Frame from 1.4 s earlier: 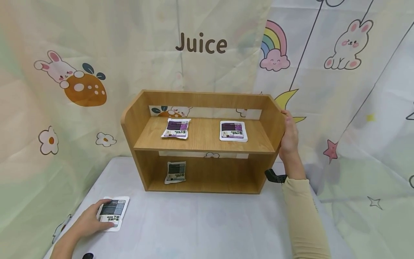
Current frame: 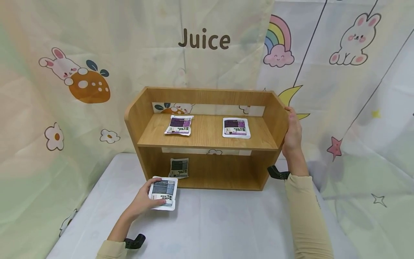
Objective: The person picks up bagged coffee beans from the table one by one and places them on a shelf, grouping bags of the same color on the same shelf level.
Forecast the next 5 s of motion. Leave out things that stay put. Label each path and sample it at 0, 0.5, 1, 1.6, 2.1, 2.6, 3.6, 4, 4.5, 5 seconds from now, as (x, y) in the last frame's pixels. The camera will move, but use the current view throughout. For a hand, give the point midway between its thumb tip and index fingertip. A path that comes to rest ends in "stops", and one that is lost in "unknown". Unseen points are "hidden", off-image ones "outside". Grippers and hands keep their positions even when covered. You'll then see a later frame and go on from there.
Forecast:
blue and white coffee bean bag: (164, 193) (184, 179) (201, 174) (215, 170) (221, 167) (227, 167) (233, 170) stops
left hand: (165, 189) (185, 176) (202, 171) (217, 166) (222, 164) (228, 163) (235, 165) (235, 167) (235, 170) (233, 171)

